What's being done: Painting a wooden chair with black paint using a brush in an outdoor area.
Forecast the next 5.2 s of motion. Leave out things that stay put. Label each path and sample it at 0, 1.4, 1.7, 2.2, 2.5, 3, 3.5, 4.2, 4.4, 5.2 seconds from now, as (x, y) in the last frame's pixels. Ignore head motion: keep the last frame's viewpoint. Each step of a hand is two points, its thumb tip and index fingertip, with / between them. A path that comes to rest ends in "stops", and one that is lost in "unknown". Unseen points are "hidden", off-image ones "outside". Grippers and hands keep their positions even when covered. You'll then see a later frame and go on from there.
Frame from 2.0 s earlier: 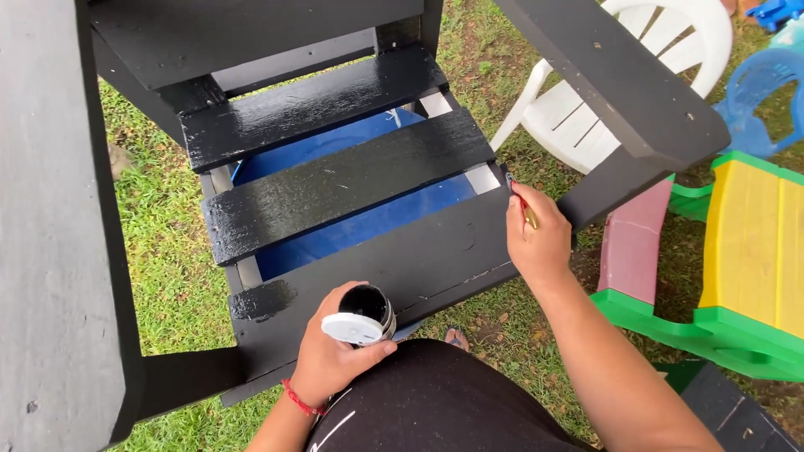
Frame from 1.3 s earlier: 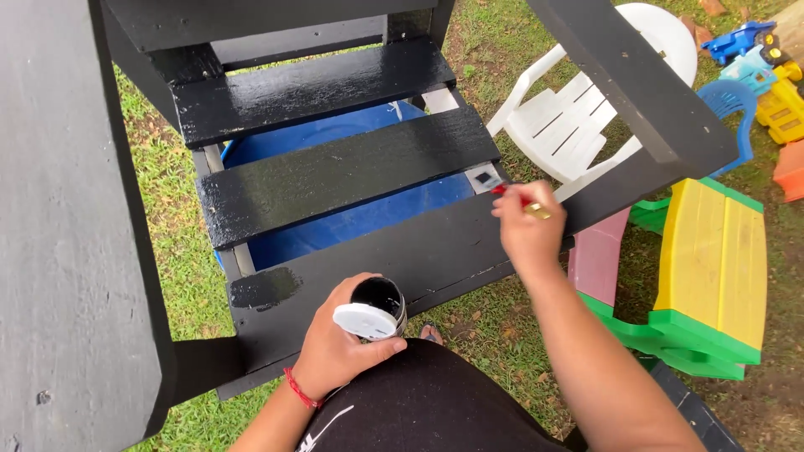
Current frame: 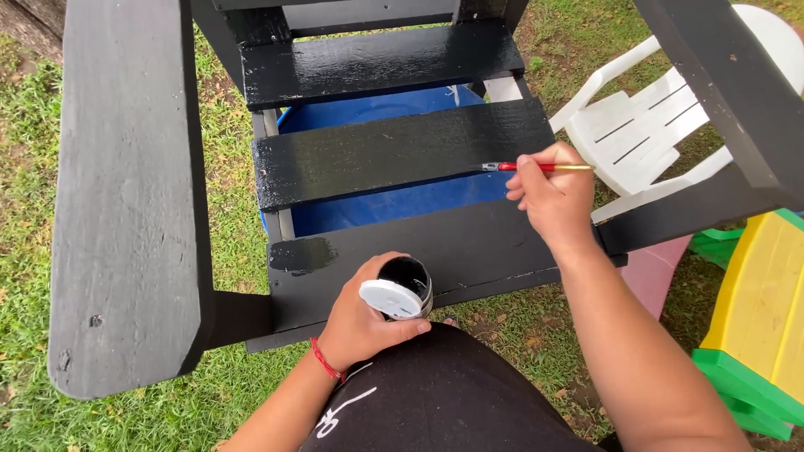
small black paint jar with attached white lid: (403, 286) (405, 289) (407, 289) (407, 290) (407, 290) (407, 288) (424, 291) (356, 362) (327, 401) (309, 423)
paintbrush with red and gold handle: (524, 167) (537, 205) (497, 213) (504, 209) (530, 202) (508, 204) (569, 253) (400, 239) (322, 257) (318, 219)
left hand: (430, 325)/(404, 255) (432, 326)/(411, 263) (433, 326)/(411, 262) (434, 326)/(412, 263) (433, 327)/(412, 264) (431, 326)/(412, 262) (442, 328)/(423, 261) (394, 373)/(341, 321) (370, 415)/(311, 354) (353, 437)/(293, 384)
right hand: (524, 160)/(522, 167) (535, 202)/(535, 215) (490, 212)/(492, 211) (499, 206)/(501, 210) (528, 200)/(526, 201) (499, 202)/(502, 200) (570, 258)/(575, 246) (399, 243)/(397, 248) (317, 258)/(311, 264) (306, 230)/(305, 244)

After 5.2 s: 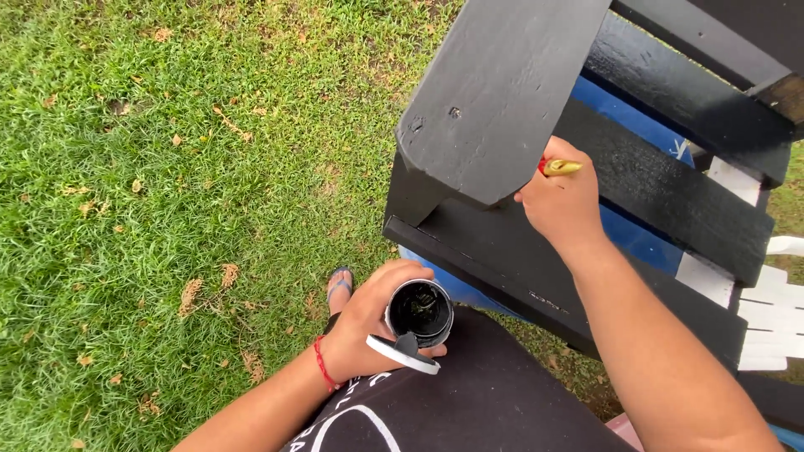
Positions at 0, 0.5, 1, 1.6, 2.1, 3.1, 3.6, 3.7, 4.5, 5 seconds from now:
small black paint jar with attached white lid: (418, 314) (412, 317) (415, 311) (426, 314) (438, 315) (556, 333) (620, 375) (628, 380) (622, 366) (630, 367)
paintbrush with red and gold handle: (545, 166) (568, 151) (576, 133) (553, 176) (612, 228) outside outside outside outside outside
left hand: (443, 353)/(429, 276) (438, 357)/(423, 277) (439, 353)/(425, 272) (449, 358)/(438, 278) (459, 362)/(455, 281) (558, 334)/(596, 302) (619, 378)/(663, 351) (632, 387)/(671, 360) (620, 364)/(661, 335) (630, 358)/(662, 344)
right hand: (521, 167)/(517, 178) (528, 159)/(535, 177) (547, 172)/(548, 188) (550, 188)/(559, 198) (622, 225)/(619, 239) outside outside outside outside/(669, 447) outside/(673, 442)

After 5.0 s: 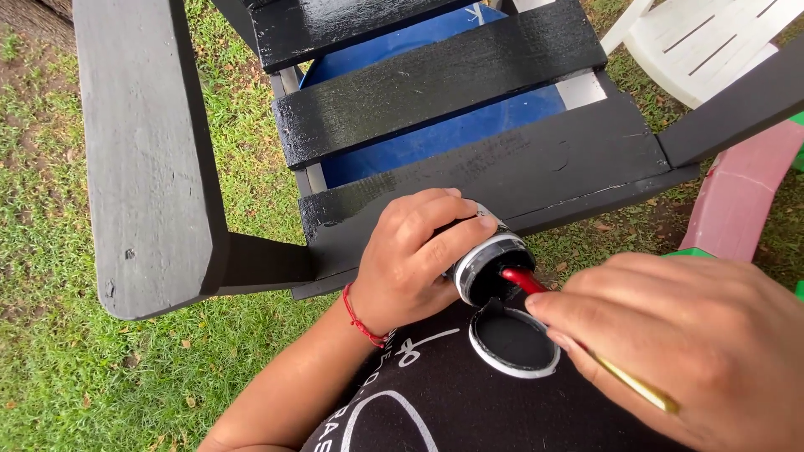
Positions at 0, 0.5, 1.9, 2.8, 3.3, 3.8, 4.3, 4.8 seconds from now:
small black paint jar with attached white lid: (489, 261) (481, 243) (418, 271) (407, 274) (404, 279) (413, 283) stops
paintbrush with red and gold handle: (553, 308) (580, 235) (477, 163) (523, 116) (535, 128) (479, 165) (593, 123) (583, 141)
left hand: (488, 252)/(490, 224) (486, 239)/(477, 200) (438, 285)/(402, 234) (443, 286)/(392, 244) (434, 293)/(394, 242) (429, 315)/(406, 246) (416, 318)/(407, 254) (418, 318)/(402, 252)
right hand: (556, 327)/(537, 304) (593, 234)/(568, 219) (482, 169)/(473, 161) (517, 115)/(510, 114) (537, 127)/(526, 124) (478, 168)/(470, 160) (590, 122)/(583, 122) (587, 140)/(576, 131)

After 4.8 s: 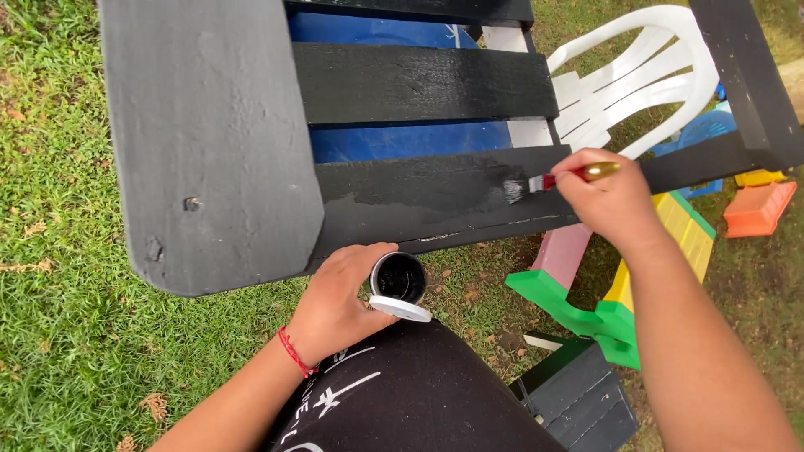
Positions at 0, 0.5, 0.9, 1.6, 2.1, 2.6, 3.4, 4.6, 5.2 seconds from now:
paintbrush with red and gold handle: (560, 178) (485, 157) (494, 137) (510, 145) (573, 143) (560, 144) (577, 120) (556, 156) (603, 135)
right hand: (564, 178)/(556, 169) (487, 150)/(481, 154) (488, 129)/(486, 131) (506, 136)/(509, 148) (565, 140)/(565, 151) (560, 136)/(561, 141) (587, 106)/(573, 122) (561, 141)/(562, 170) (592, 138)/(606, 152)

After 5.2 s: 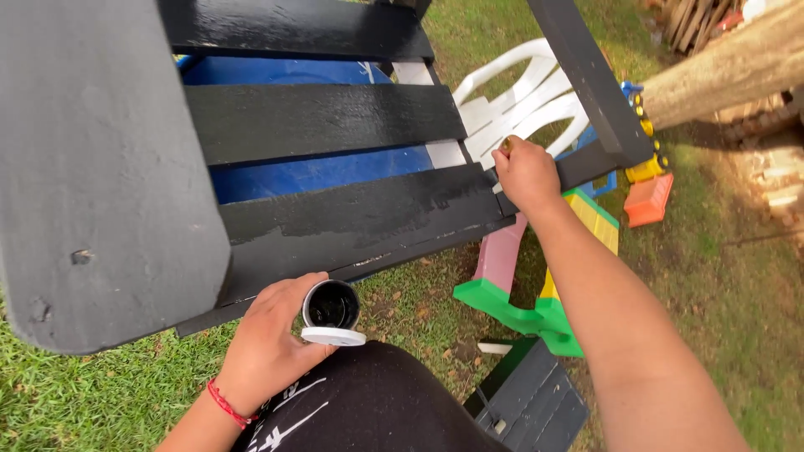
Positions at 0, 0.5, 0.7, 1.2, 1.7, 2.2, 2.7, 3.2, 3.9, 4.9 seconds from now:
small black paint jar with attached white lid: (330, 309) (334, 309) (334, 311) (330, 313) (329, 318) (324, 328) stops
paintbrush with red and gold handle: (504, 151) (504, 186) (517, 173) (494, 178) (439, 188) (507, 184) (511, 193) (524, 220) (547, 206) (491, 207)
left hand: (344, 340)/(328, 280) (330, 343)/(328, 278) (337, 342)/(329, 281) (341, 344)/(327, 282) (344, 348)/(330, 286) (337, 358)/(323, 297) (341, 356)/(324, 297) (338, 359)/(321, 298) (339, 358)/(324, 299) (346, 362)/(326, 298)
right hand: (495, 153)/(509, 165) (500, 182)/(499, 190) (516, 168)/(511, 180) (495, 171)/(496, 180) (437, 183)/(436, 190) (502, 182)/(504, 187) (505, 195)/(511, 203) (519, 216)/(522, 229) (546, 200)/(544, 206) (489, 198)/(491, 207)

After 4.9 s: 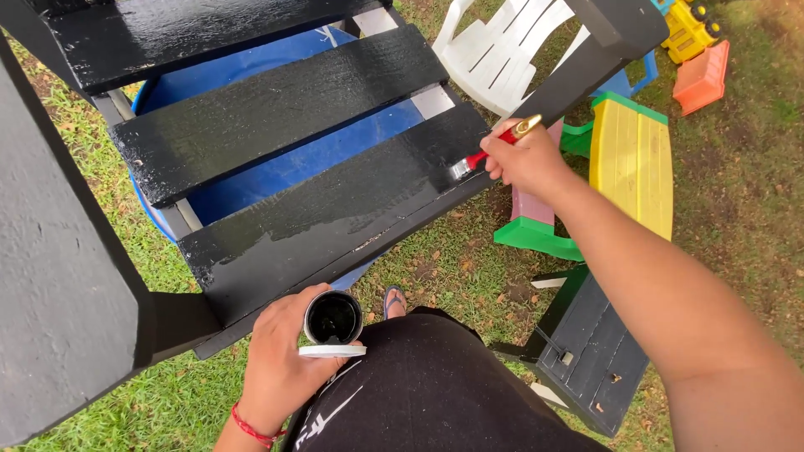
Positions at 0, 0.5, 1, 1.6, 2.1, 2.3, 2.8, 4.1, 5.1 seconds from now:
small black paint jar with attached white lid: (333, 320) (336, 326) (378, 280) (454, 225) (474, 211) (468, 210) (360, 254) (266, 423) (230, 444)
paintbrush with red and gold handle: (487, 151) (518, 216) (553, 268) (565, 210) (566, 199) (546, 211) (465, 197) (330, 211) (333, 222)
left hand: (362, 349)/(329, 291) (360, 338)/(325, 291) (390, 286)/(354, 257) (452, 224)/(437, 211) (467, 212)/(458, 197) (462, 210)/(450, 189) (377, 269)/(339, 220) (319, 407)/(230, 394) (285, 426)/(190, 419)
right hand: (484, 141)/(487, 151) (557, 213)/(537, 205) (595, 285)/(584, 285) (608, 232)/(572, 217) (556, 206)/(542, 196) (543, 223)/(524, 219) (482, 200)/(456, 197) (319, 203)/(314, 204) (313, 244)/(304, 233)

